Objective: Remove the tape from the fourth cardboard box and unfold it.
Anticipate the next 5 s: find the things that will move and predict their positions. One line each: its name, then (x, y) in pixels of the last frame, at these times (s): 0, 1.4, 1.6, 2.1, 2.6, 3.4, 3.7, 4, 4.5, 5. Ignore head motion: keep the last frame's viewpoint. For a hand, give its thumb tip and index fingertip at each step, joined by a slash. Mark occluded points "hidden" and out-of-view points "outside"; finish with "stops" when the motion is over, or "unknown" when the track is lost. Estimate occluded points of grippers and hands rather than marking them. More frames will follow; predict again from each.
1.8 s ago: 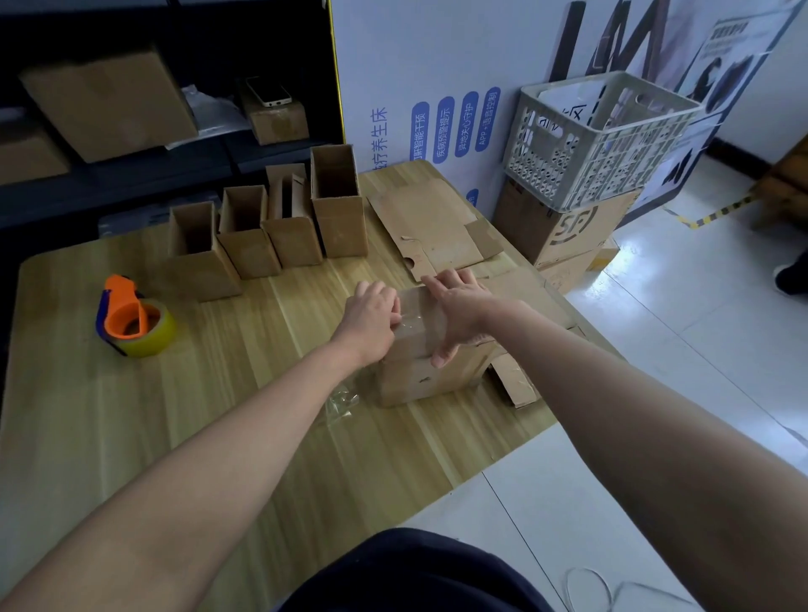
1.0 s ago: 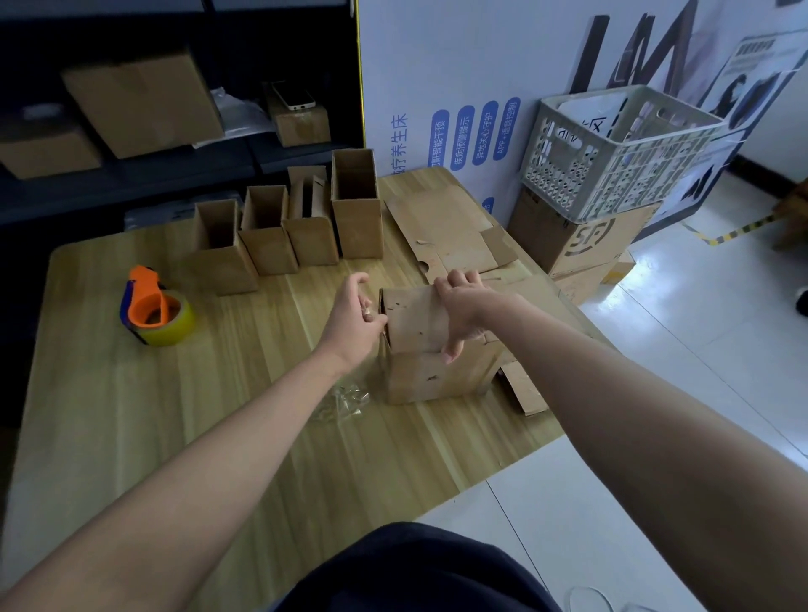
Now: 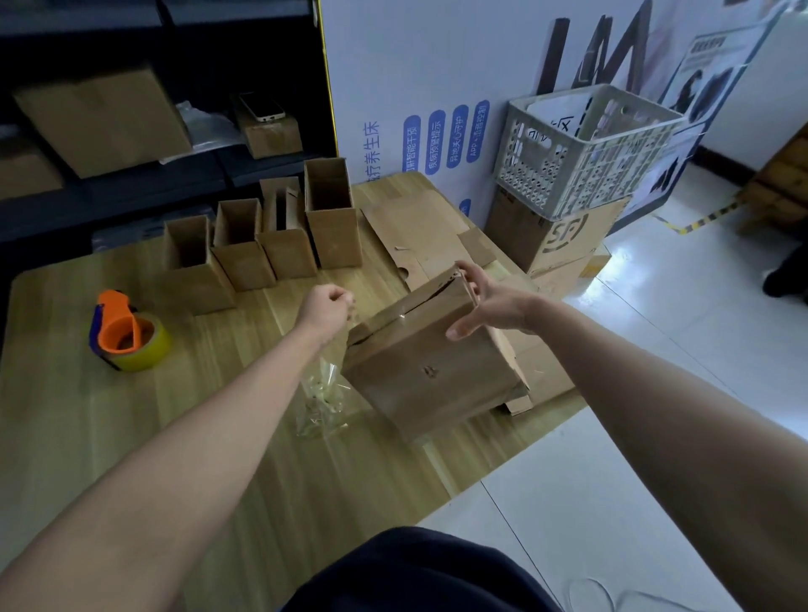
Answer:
cardboard box with white label: (433, 357) (425, 380) (425, 382) (446, 331) (468, 306) (432, 324) (434, 324) (433, 326) (435, 326) (441, 318)
strip of clear tape: (360, 315) (376, 326) (368, 329) (339, 310) (284, 323) (295, 395) (290, 396) (289, 394) hidden hidden
left hand: (343, 296)/(353, 302) (376, 311)/(369, 328) (395, 350)/(363, 321) (334, 299)/(329, 297) (272, 307)/(261, 298) (305, 415)/(297, 374) (304, 416)/(300, 359) (313, 426)/(288, 365) (326, 367)/(306, 342) (406, 306)/(373, 282)
right hand: (444, 339)/(453, 261) (417, 396)/(416, 307) (406, 403)/(405, 308) (431, 345)/(429, 266) (455, 328)/(458, 241) (420, 361)/(406, 276) (419, 358)/(406, 272) (421, 360)/(406, 273) (419, 360)/(406, 272) (463, 290)/(481, 263)

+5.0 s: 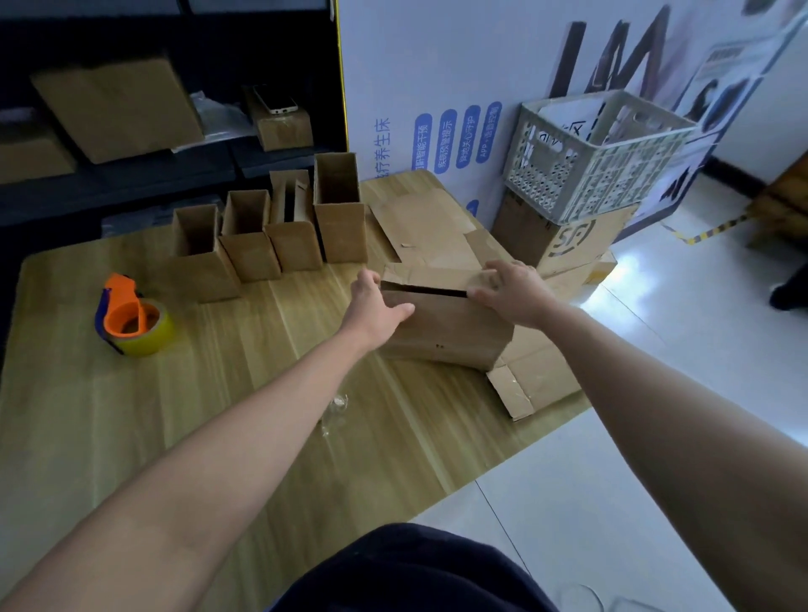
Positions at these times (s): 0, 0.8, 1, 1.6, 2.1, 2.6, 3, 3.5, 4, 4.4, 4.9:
cardboard box with white label: (444, 315) (445, 316) (441, 319) (426, 295) (400, 285) (383, 304) (420, 322) (423, 275) (423, 310) (419, 309) (435, 265)
left hand: (410, 302)/(377, 277) (413, 309)/(357, 290) (409, 312)/(366, 297) (377, 279)/(360, 298) (310, 261)/(330, 275) (337, 287)/(322, 278) (357, 280)/(349, 279) (314, 237)/(358, 261) (339, 286)/(292, 273) (351, 294)/(328, 295) (367, 291)/(382, 268)
right hand: (467, 288)/(486, 262) (467, 256)/(502, 247) (454, 274)/(513, 236) (460, 283)/(483, 243) (459, 272)/(448, 281) (425, 304)/(424, 288) (456, 281)/(471, 297) (467, 253)/(468, 276) (471, 246)/(479, 279) (463, 286)/(463, 295) (494, 258)/(484, 258)

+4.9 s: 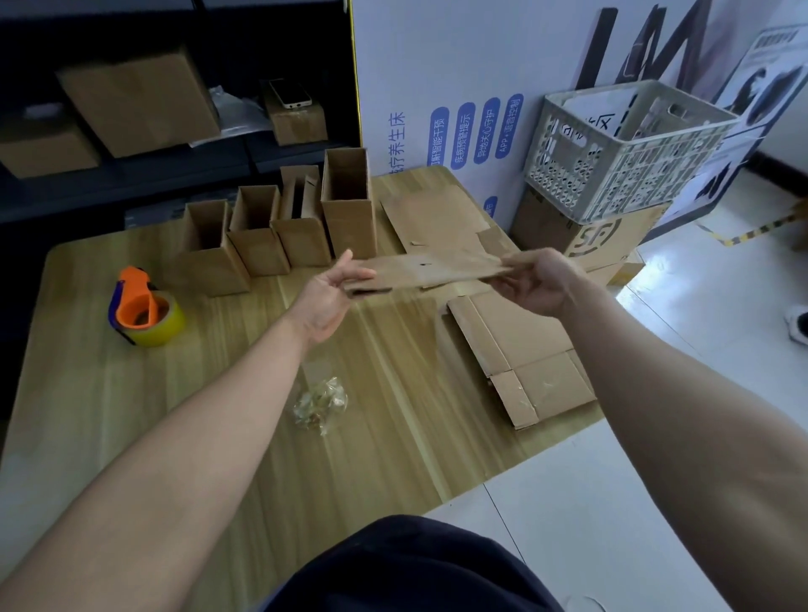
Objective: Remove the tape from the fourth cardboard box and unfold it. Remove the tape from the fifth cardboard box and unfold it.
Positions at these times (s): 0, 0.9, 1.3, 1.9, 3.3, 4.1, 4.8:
cardboard box with white label: (427, 270) (420, 363) (282, 369) (171, 441) (153, 435) stops
plain brown cardboard box: (348, 204) (348, 204) (348, 204) (348, 204) (350, 198) (377, 255) (422, 393)
left hand: (365, 292)/(379, 270) (377, 380)/(358, 369) (240, 384)/(227, 383) (163, 458)/(120, 424) (302, 248)/(298, 222) (355, 289)/(319, 211) (404, 402)/(394, 330)
right hand: (500, 262)/(490, 261) (451, 362)/(477, 351) (321, 367)/(338, 354) (231, 415)/(240, 404) (357, 213)/(349, 203) (400, 201)/(397, 210) (428, 399)/(427, 317)

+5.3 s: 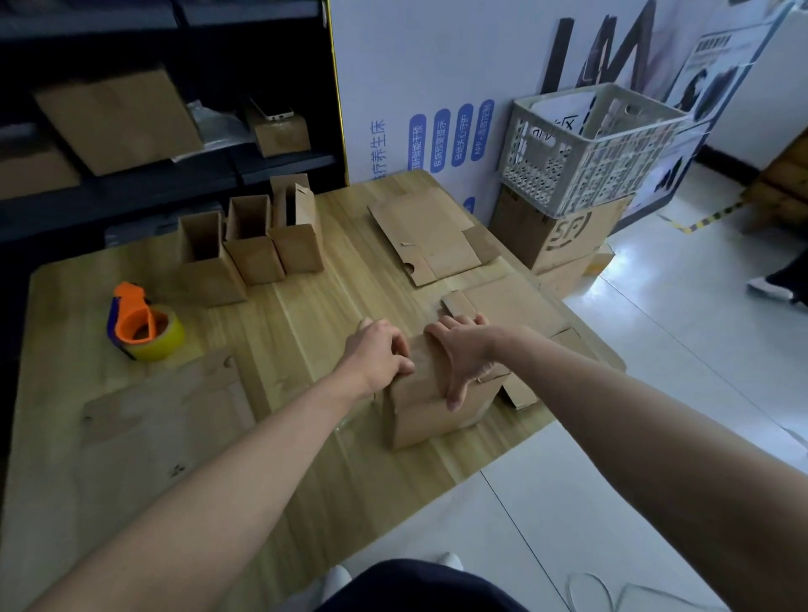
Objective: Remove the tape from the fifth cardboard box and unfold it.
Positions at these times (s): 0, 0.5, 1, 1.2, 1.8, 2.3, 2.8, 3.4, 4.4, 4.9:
plain brown cardboard box: (442, 391) (444, 393) (443, 395) (440, 396) (441, 395) (442, 394) (443, 395) (429, 381) (442, 355) (452, 350)
strip of clear tape: hidden hidden hidden hidden hidden hidden (411, 362) (374, 352) (426, 324) (401, 310)
left hand: (414, 364)/(407, 359) (410, 357)/(413, 356) (411, 359)/(412, 360) (413, 360)/(416, 362) (418, 348)/(416, 354) (423, 350)/(421, 359) (404, 357)/(409, 365) (363, 349)/(346, 339) (428, 326)/(420, 325) (388, 322)/(372, 305)
right hand: (442, 409)/(422, 332) (443, 414)/(423, 335) (441, 416)/(423, 337) (442, 416)/(425, 336) (440, 414)/(424, 335) (440, 414)/(426, 333) (446, 413)/(428, 333) (393, 401)/(381, 313) (435, 372)/(434, 279) (469, 373)/(465, 295)

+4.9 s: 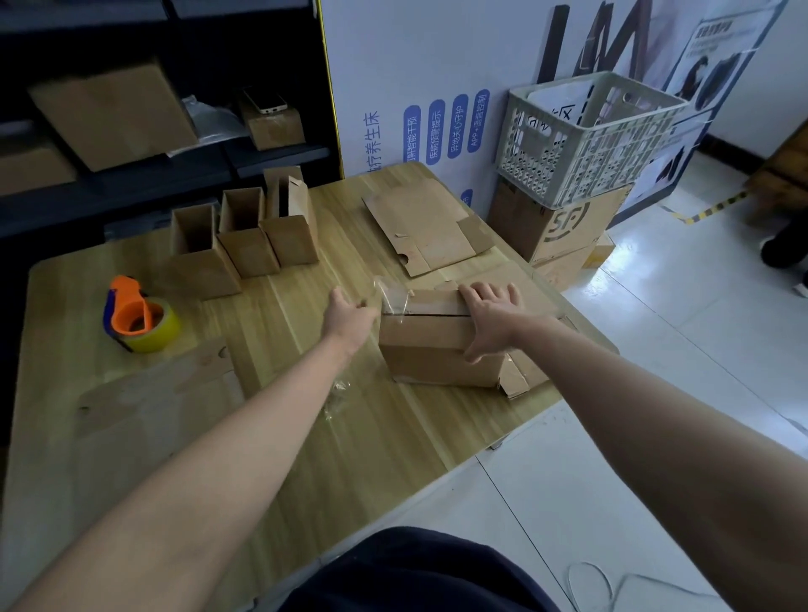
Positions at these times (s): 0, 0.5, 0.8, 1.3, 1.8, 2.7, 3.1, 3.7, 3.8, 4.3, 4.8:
plain brown cardboard box: (442, 337) (444, 341) (430, 303) (425, 287) (405, 314) (390, 336) (406, 300) (427, 340) (430, 338) (414, 317) (372, 288)
strip of clear tape: (390, 298) (399, 300) (323, 287) (258, 325) (335, 380) (332, 384) (331, 377) hidden hidden hidden hidden
left hand: (376, 310)/(362, 293) (381, 300)/(381, 306) (316, 288)/(314, 289) (225, 314)/(225, 307) (336, 390)/(332, 390) (325, 377)/(330, 365) (315, 364)/(331, 349) (404, 298)/(370, 274) (410, 299)/(372, 273) (386, 305)/(349, 278) (342, 282)/(329, 292)
right hand: (459, 360)/(455, 283) (434, 359)/(439, 284) (441, 335)/(437, 255) (439, 317)/(437, 238) (419, 345)/(412, 268) (392, 358)/(385, 289) (408, 324)/(421, 258) (427, 303)/(441, 281) (436, 308)/(445, 293) (422, 272)/(423, 289) (391, 272)/(429, 245)

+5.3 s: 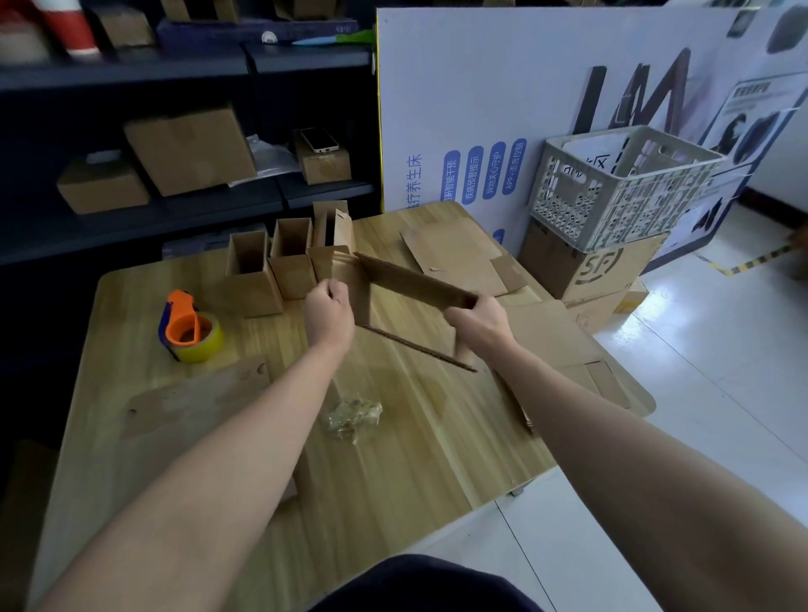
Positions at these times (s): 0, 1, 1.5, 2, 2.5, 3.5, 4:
plain brown cardboard box: (407, 309) (464, 393) (458, 417) (457, 417) (449, 405) (462, 395) (534, 348)
left hand: (332, 285)/(343, 305) (424, 378)/(402, 374) (443, 440)/(404, 386) (443, 443)/(407, 389) (418, 388)/(394, 379) (423, 386)/(396, 387) (495, 343)/(477, 343)
right hand: (446, 312)/(450, 305) (485, 352)/(502, 347) (479, 421)/(481, 380) (492, 408)/(481, 379) (480, 400)/(481, 381) (487, 351)/(489, 353) (532, 307)/(546, 291)

